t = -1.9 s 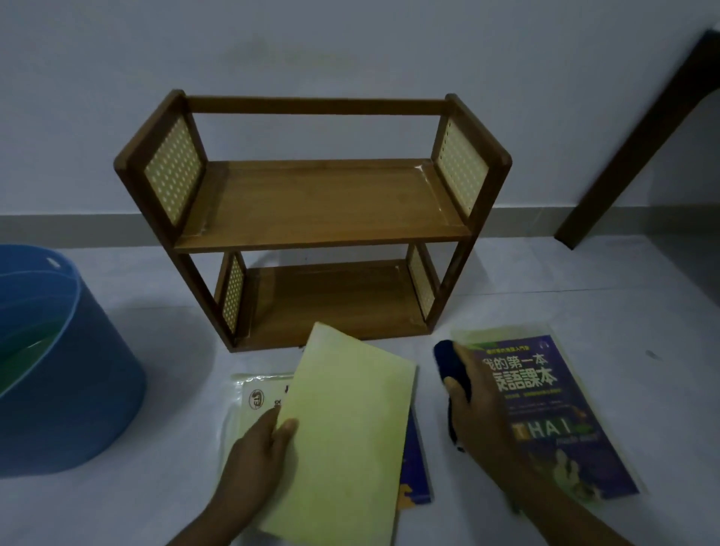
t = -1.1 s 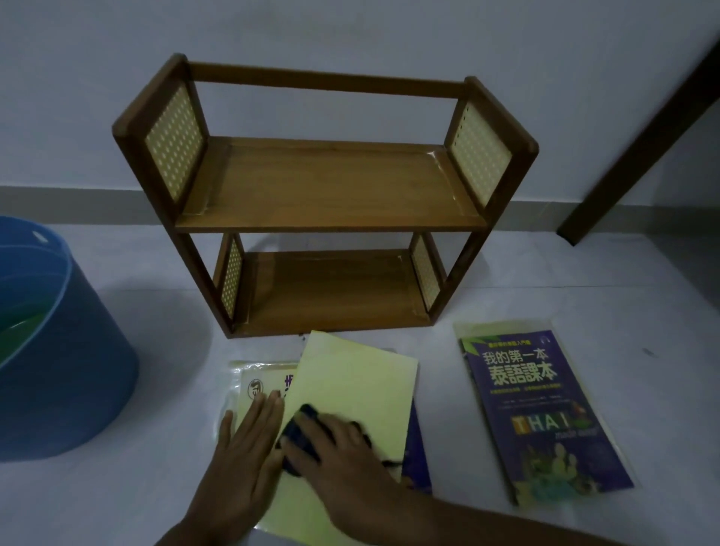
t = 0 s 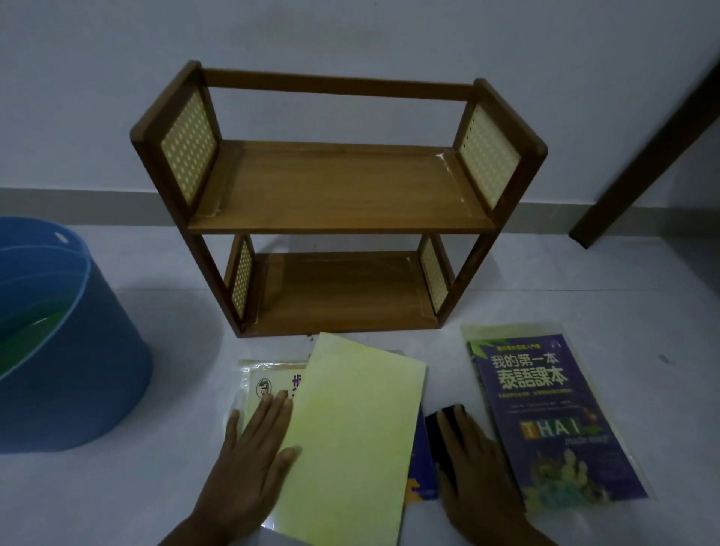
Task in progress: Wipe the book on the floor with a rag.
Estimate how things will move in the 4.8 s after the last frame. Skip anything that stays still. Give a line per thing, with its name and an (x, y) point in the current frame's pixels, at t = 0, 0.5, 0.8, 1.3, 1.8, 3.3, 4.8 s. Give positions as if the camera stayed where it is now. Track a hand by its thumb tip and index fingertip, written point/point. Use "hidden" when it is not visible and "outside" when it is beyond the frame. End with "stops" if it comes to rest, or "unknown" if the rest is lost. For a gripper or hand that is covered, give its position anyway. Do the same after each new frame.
dark blue rag: (447, 433) (469, 460) (469, 460) (469, 460) (469, 460) (307, 410) (447, 414)
teal and red Thailand book: (350, 439) (337, 439) (356, 339) (388, 333) (575, 411) (556, 413) (556, 413)
left hand: (292, 445)/(290, 398) (259, 423)/(251, 372) (321, 387)/(282, 324) (326, 350)/(341, 323) (523, 397)/(530, 394) (282, 508)/(250, 397) (311, 529)/(329, 444)
right hand: (440, 466)/(439, 406) (387, 479)/(366, 454) (448, 334)/(432, 321) (455, 329)/(450, 310) (611, 369)/(596, 346) (329, 451)/(297, 398) (459, 479)/(449, 410)

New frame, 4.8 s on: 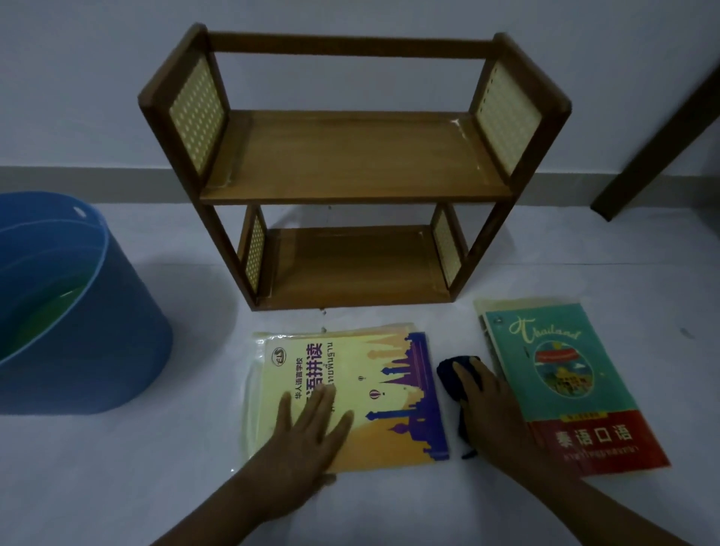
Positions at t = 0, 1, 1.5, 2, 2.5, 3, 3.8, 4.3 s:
dark blue rag: (459, 385) (382, 385) (374, 332) (346, 331) (350, 398) (457, 388) (472, 422) (472, 422)
yellow book with purple skyline: (349, 400) (349, 400) (349, 400) (349, 400) (349, 400) (349, 400) (330, 369) (367, 338)
left hand: (327, 487)/(343, 411) (299, 409)/(289, 362) (296, 419)/(288, 372) (299, 421)/(288, 372) (302, 418)/(289, 371) (301, 421)/(286, 373) (271, 391)/(261, 335) (314, 353)/(313, 341)
right hand: (470, 446)/(461, 381) (403, 409)/(379, 375) (382, 361)/(367, 316) (349, 359)/(336, 316) (378, 451)/(340, 397) (442, 428)/(446, 374) (396, 370)/(369, 355) (440, 328)/(431, 306)

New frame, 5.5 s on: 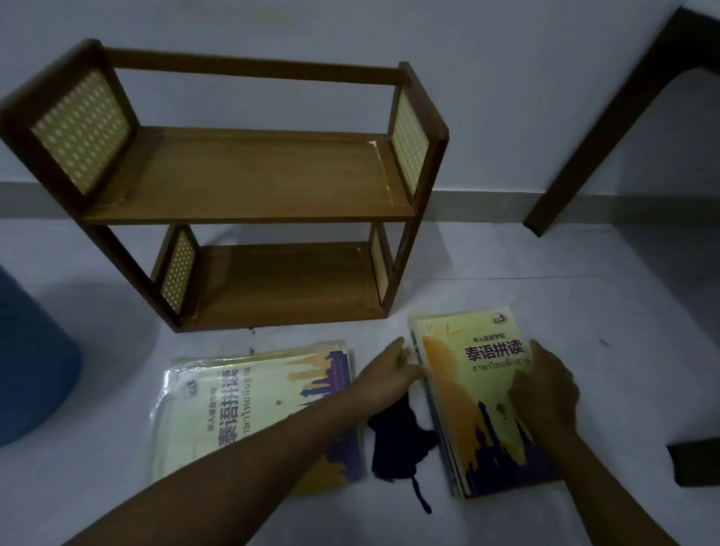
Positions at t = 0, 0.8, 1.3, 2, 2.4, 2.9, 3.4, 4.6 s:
dark blue rag: (398, 441) (263, 441) (179, 460) (327, 405) (384, 401) (386, 405) (388, 455) (225, 495)
yellow skyline book in plastic sleeve: (257, 414) (257, 414) (257, 414) (257, 414) (257, 414) (243, 399) (281, 386) (280, 413)
left hand: (423, 369)/(419, 350) (199, 500)/(186, 383) (194, 498)/(184, 384) (193, 501)/(187, 385) (238, 503)/(228, 403) (262, 435)/(263, 429) (219, 362)/(231, 374) (243, 435)/(231, 366)
right hand: (525, 375)/(524, 353) (280, 504)/(250, 447) (214, 486)/(160, 460) (345, 474)/(324, 403) (392, 474)/(386, 409) (384, 453)/(383, 399) (332, 371)/(333, 354) (284, 527)/(248, 489)

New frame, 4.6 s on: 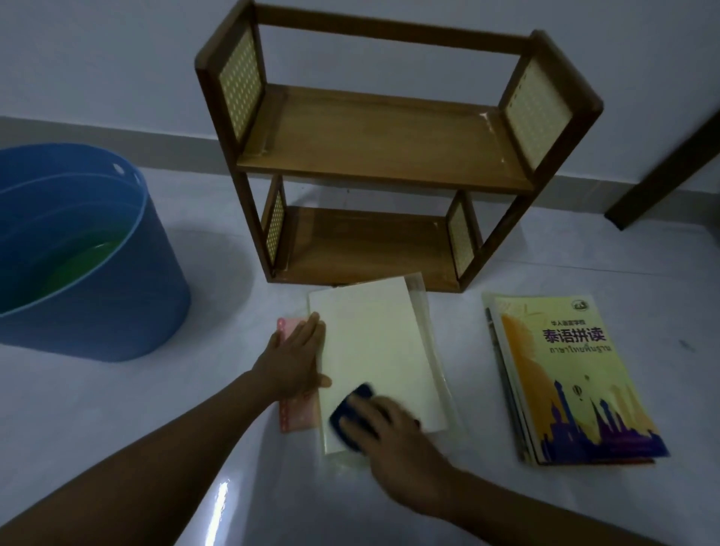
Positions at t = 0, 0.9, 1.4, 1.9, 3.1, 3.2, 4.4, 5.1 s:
dark blue rag: (357, 417) (337, 420) (383, 404) (487, 396) stops
yellow skyline book in plastic sleeve: (377, 362) (377, 362) (377, 362) (370, 368) (392, 329) (397, 304) (585, 374) (575, 376)
left hand: (334, 379)/(324, 317) (333, 378)/(317, 311) (333, 377)/(320, 310) (334, 376)/(318, 311) (345, 348)/(352, 315) (351, 317)/(356, 294) (539, 349)/(533, 338) (455, 333)/(439, 291)
right hand: (373, 460)/(343, 423) (360, 453)/(326, 425) (409, 441)/(374, 406) (427, 388)/(442, 361) (456, 324)/(437, 341) (489, 305)/(469, 304) (642, 344)/(643, 321) (496, 352)/(496, 327)

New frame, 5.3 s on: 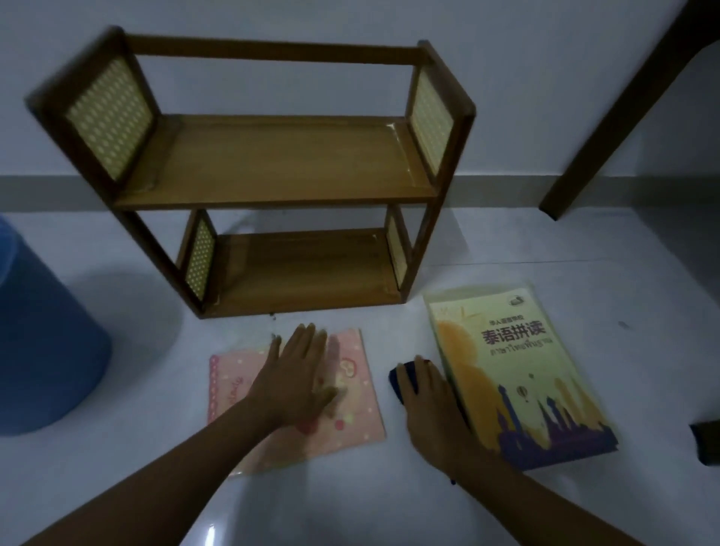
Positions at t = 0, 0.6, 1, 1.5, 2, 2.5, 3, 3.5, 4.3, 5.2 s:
dark blue rag: (409, 383) (228, 435) (226, 434) (275, 428) (386, 369) (417, 366) (334, 405) (306, 375) (420, 387) (420, 387)
pink My Melody notebook: (297, 400) (297, 400) (297, 400) (297, 400) (297, 400) (308, 366) (298, 419) (298, 419) (298, 419) (317, 346)
left hand: (346, 391)/(328, 329) (231, 462)/(224, 365) (231, 458)/(217, 360) (230, 462)/(222, 363) (291, 471)/(285, 420) (277, 322)/(291, 337) (264, 456)/(260, 376) (260, 466)/(256, 395) (255, 470)/(256, 391) (229, 354)/(247, 340)
right hand: (411, 430)/(409, 379) (254, 449)/(220, 446) (268, 463)/(218, 446) (311, 447)/(271, 436) (400, 393)/(389, 356) (432, 354)/(426, 331) (336, 452)/(324, 410) (310, 409)/(288, 364) (347, 451)/(368, 447) (379, 334)/(349, 337)

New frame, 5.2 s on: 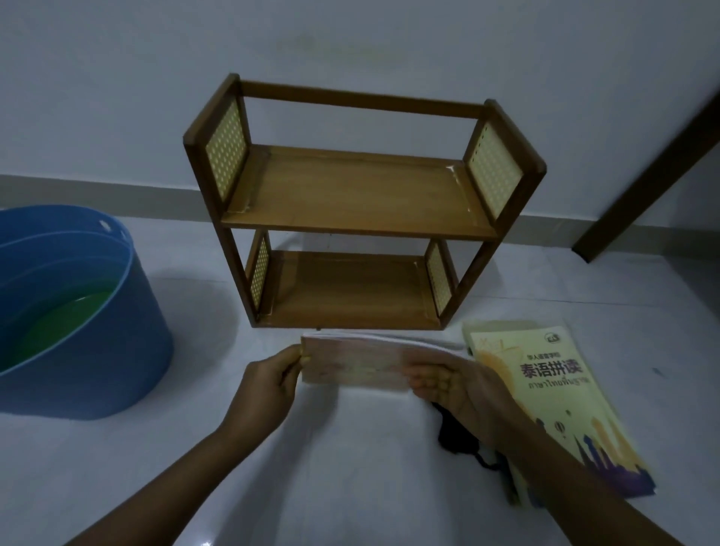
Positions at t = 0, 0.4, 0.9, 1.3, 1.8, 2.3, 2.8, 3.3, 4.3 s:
yellow skyline book in plastic sleeve: (557, 410) (557, 410) (557, 410) (557, 410) (557, 410) (510, 369) (570, 263) (362, 330) (397, 333)
pink My Melody notebook: (382, 362) (380, 342) (572, 407) (570, 412) (561, 413) (586, 415) (550, 363) (360, 391) (355, 394)
left hand: (299, 362)/(315, 351) (311, 342)/(322, 332) (508, 380)/(521, 376) (548, 412)/(504, 371) (545, 395)/(523, 389) (564, 410)/(532, 369) (507, 355)/(511, 291) (317, 388)/(325, 349) (365, 352)/(363, 321)
right hand: (438, 357)/(409, 357) (441, 345)/(426, 353) (610, 377)/(601, 361) (605, 395)/(602, 383) (577, 394)/(590, 393) (601, 393)/(615, 386) (570, 372)/(578, 340) (388, 394)/(403, 368) (388, 409)/(394, 366)

